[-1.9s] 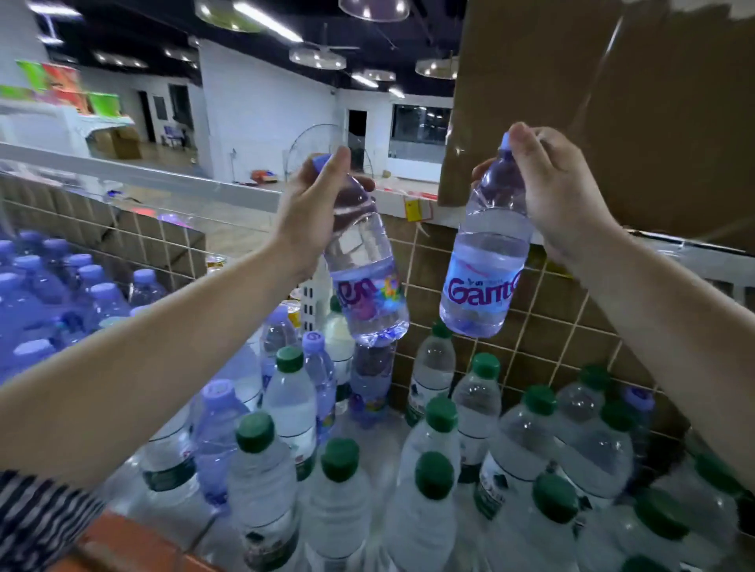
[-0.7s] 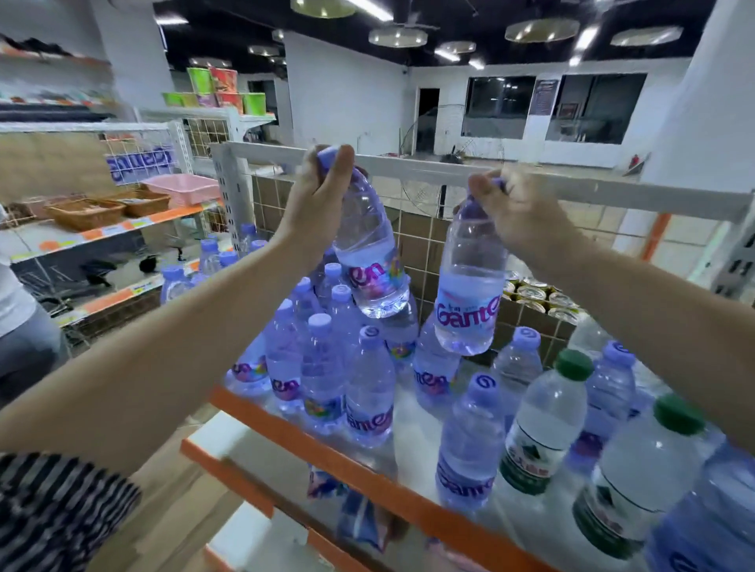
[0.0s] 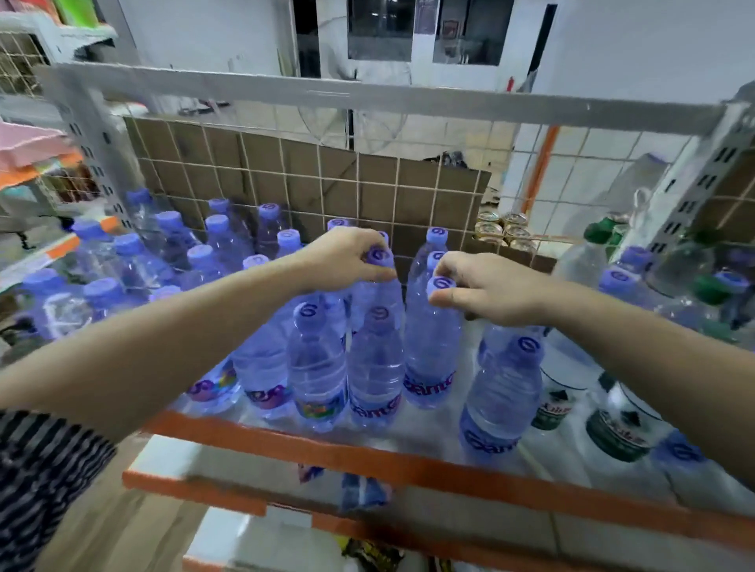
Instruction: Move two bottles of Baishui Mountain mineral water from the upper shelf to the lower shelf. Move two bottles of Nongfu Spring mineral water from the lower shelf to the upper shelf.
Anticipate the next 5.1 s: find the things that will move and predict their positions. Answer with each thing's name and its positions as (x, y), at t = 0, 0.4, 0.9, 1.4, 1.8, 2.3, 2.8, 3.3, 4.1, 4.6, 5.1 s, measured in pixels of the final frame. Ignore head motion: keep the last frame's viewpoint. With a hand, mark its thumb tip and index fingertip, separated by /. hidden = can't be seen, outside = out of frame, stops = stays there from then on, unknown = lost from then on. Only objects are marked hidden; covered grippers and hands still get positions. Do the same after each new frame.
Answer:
purple-capped Ganten water bottle: (377, 295) (375, 296) (399, 308) (426, 322) (426, 322) hidden hidden hidden hidden hidden hidden
green-capped Nongfu Spring bottle: (562, 380) (562, 380) (562, 380) (569, 377) (599, 379) outside outside outside outside outside outside
green-capped Nongfu Spring bottle: (634, 413) (634, 413) (634, 413) (645, 390) (692, 414) outside outside outside outside outside outside
left hand: (394, 269)/(384, 260) (399, 282)/(388, 276) (580, 273)/(574, 261) (637, 309)/(599, 267) (663, 339)/(637, 334) outside outside outside outside outside outside
right hand: (425, 297)/(439, 289) (426, 308)/(437, 301) (672, 298)/(664, 290) (681, 357)/(681, 320) (749, 370)/(743, 363) outside outside outside outside outside outside

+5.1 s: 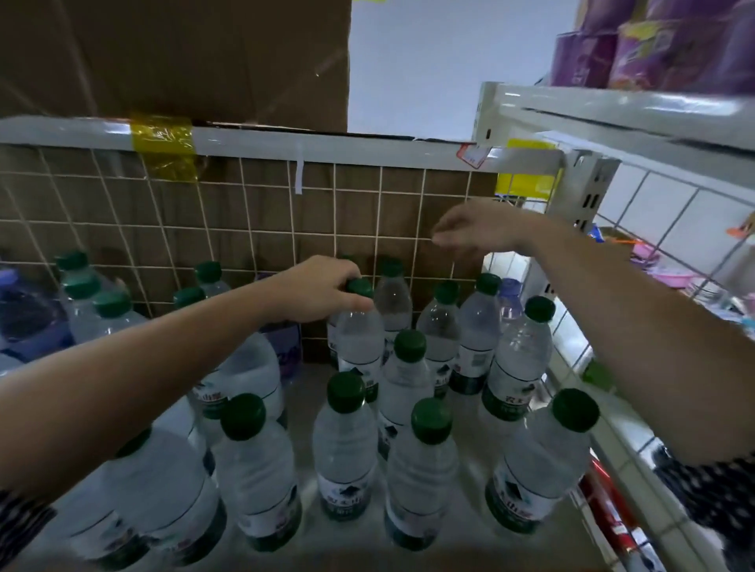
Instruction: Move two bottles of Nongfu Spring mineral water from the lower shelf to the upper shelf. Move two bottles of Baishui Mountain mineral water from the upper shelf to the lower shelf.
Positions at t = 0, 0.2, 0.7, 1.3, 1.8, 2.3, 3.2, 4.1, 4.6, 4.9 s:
purple-capped Ganten water bottle: (510, 302) (510, 302) (512, 302) (526, 205) (356, 232) (320, 259) outside outside outside outside
purple-capped Ganten water bottle: (283, 348) (283, 348) (283, 348) (283, 348) (283, 348) (254, 308) outside hidden outside outside
left hand: (376, 302)/(359, 300) (380, 309)/(365, 307) (374, 283)/(365, 291) (326, 224)/(325, 228) (283, 279)/(277, 258) (277, 275)/(262, 266) outside unknown
right hand: (431, 237)/(430, 235) (492, 242)/(491, 245) (496, 303)/(506, 297) (528, 111)/(533, 133) (367, 100)/(373, 139) (327, 140)/(341, 177) outside outside outside outside

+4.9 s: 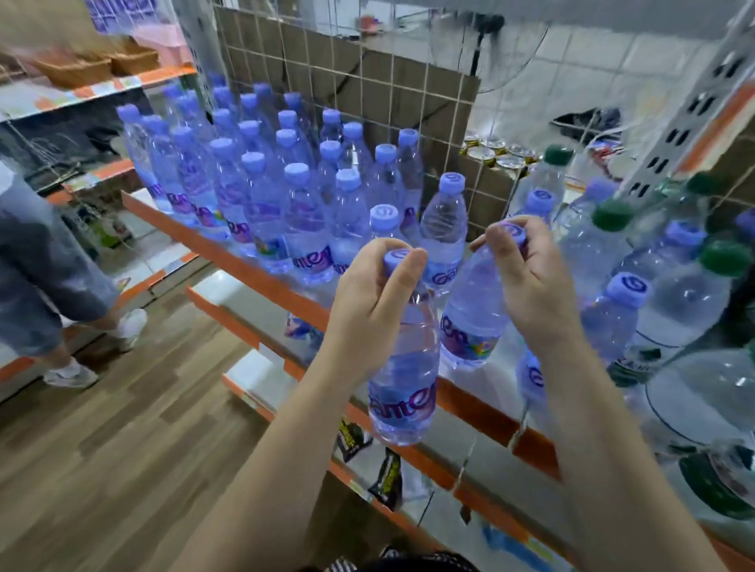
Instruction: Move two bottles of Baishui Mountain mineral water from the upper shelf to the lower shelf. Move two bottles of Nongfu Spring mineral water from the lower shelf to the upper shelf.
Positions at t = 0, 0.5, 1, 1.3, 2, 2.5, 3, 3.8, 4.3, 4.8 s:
purple-capped Ganten water bottle: (403, 351) (393, 269) (423, 86) (445, 45) (441, 173) (429, 196) hidden hidden hidden hidden
green-capped Nongfu Spring bottle: (543, 183) (543, 183) (543, 183) (543, 183) (543, 183) (543, 183) (535, 194) (542, 154) (638, 20) outside
green-capped Nongfu Spring bottle: (593, 254) (593, 254) (593, 254) (593, 254) (593, 254) (593, 254) (593, 254) (606, 221) outside outside
left hand: (423, 244)/(420, 265) (433, 156)/(436, 184) outside outside (479, 131)/(458, 129) (478, 151)/(467, 148) (574, 163)/(561, 160) (574, 93)/(575, 81) outside outside
right hand: (489, 224)/(488, 237) (476, 210)/(471, 224) (527, 161)/(507, 166) (511, 159)/(501, 168) (512, 177)/(508, 178) (607, 144)/(599, 148) (625, 223)/(606, 204) (627, 172)/(636, 161) outside unknown

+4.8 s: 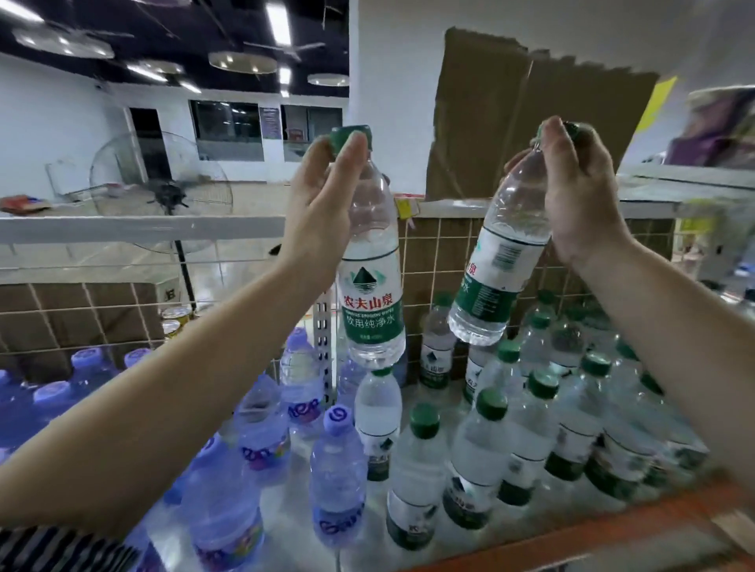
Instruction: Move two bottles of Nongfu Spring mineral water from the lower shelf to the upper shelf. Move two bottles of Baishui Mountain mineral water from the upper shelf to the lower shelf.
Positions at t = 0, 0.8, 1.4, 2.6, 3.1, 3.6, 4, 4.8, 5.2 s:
green-capped Nongfu Spring bottle: (369, 254) (499, 363) (501, 363) hidden hidden hidden hidden hidden hidden
green-capped Nongfu Spring bottle: (505, 242) (538, 261) (497, 320) hidden hidden hidden hidden hidden hidden
purple-capped Ganten water bottle: (350, 377) (350, 377) (350, 377) (350, 385) (352, 332) (241, 254) (95, 275) (49, 412) (89, 456)
purple-capped Ganten water bottle: (396, 353) (396, 353) (396, 353) (391, 355) (401, 314) (367, 244) (231, 284) (202, 384) (197, 377)
left hand: (360, 143)/(367, 158) (469, 330)/(453, 323) (476, 331)/(461, 331) (374, 351)/(345, 360) (362, 278)/(342, 296) (203, 136)/(219, 167) (50, 165)/(70, 188) (59, 324)/(86, 339) (112, 410)/(105, 410)
right hand: (549, 118)/(537, 139) (544, 197)/(540, 203) (502, 304)/(502, 295) (383, 332)/(388, 321) (395, 273)/(399, 270) (370, 142)/(368, 166) (228, 198)/(232, 213) (192, 336)/(212, 341) (192, 338)/(211, 343)

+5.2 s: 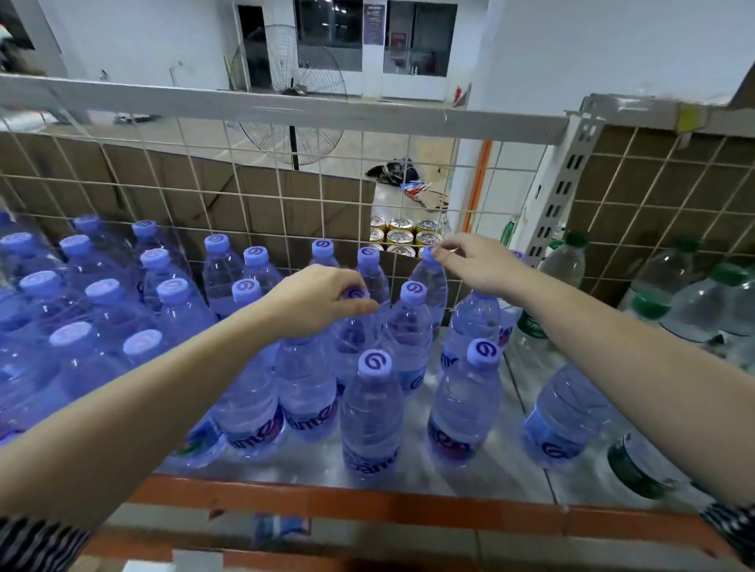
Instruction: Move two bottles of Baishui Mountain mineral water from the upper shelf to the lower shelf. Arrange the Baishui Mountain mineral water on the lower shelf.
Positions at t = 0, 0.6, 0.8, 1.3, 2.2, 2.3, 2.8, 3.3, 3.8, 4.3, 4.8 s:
purple-capped Ganten water bottle: (350, 336) (366, 335) (366, 335) (366, 335) (366, 335) (366, 335) (366, 335) (366, 335) hidden hidden hidden
purple-capped Ganten water bottle: (566, 415) (566, 415) (566, 415) (566, 415) (557, 403) (540, 393) (513, 388) (522, 386) (522, 386) hidden hidden
left hand: (377, 300)/(360, 299) (417, 277)/(415, 275) (459, 277)/(456, 274) (537, 337)/(526, 329) (457, 477)/(424, 426) (457, 480)/(424, 426) (455, 485)/(428, 431) (455, 511)/(432, 471) outside outside outside
right hand: (431, 244)/(433, 252) (458, 234)/(454, 241) (495, 235)/(487, 242) (580, 331)/(565, 329) (569, 353)/(572, 352) (556, 344)/(556, 341) (517, 347)/(523, 337) (540, 452)/(532, 423) (284, 559)/(281, 524) outside outside

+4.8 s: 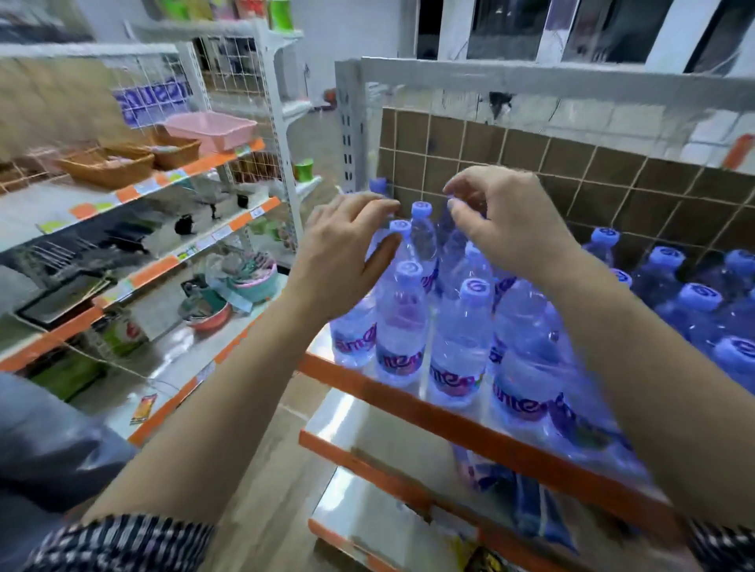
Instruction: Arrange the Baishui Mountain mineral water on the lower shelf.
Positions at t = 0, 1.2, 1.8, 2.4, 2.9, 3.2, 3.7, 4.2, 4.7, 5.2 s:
purple-capped Ganten water bottle: (379, 192) (370, 210) (378, 210) (373, 188) stops
purple-capped Ganten water bottle: hidden (405, 225) (406, 228) (405, 204) stops
purple-capped Ganten water bottle: hidden (359, 261) (359, 261) (356, 259) (362, 241) (355, 241) (362, 238) (362, 238) (354, 212) (354, 212)
purple-capped Ganten water bottle: hidden (400, 271) (400, 271) (397, 269) (393, 245) (395, 247) (399, 246) (394, 242) (382, 228) (382, 228)
purple-capped Ganten water bottle: (354, 328) (354, 328) (354, 328) (354, 328) (354, 328) (354, 328) (354, 328) (354, 328) (355, 312) (349, 270)
purple-capped Ganten water bottle: (402, 327) (402, 327) (402, 327) (402, 327) (402, 327) (402, 327) (402, 327) (402, 327) (403, 324) (392, 278)
left hand: (393, 231)/(389, 209) (383, 204)/(377, 189) (390, 204)/(382, 186) (359, 244)/(372, 213) (371, 221)/(374, 193) (375, 217)/(350, 196) (378, 207)/(363, 193) (371, 202)/(369, 182) (360, 271)/(370, 263) (353, 238)/(330, 224)
right hand: (453, 201)/(447, 197) (404, 197)/(420, 192) (403, 202)/(419, 194) (387, 250)/(394, 230) (386, 221)/(401, 204) (388, 224)/(403, 207) (400, 224)/(397, 205) (394, 206)/(407, 193) (390, 296)/(397, 276) (382, 243)/(384, 227)

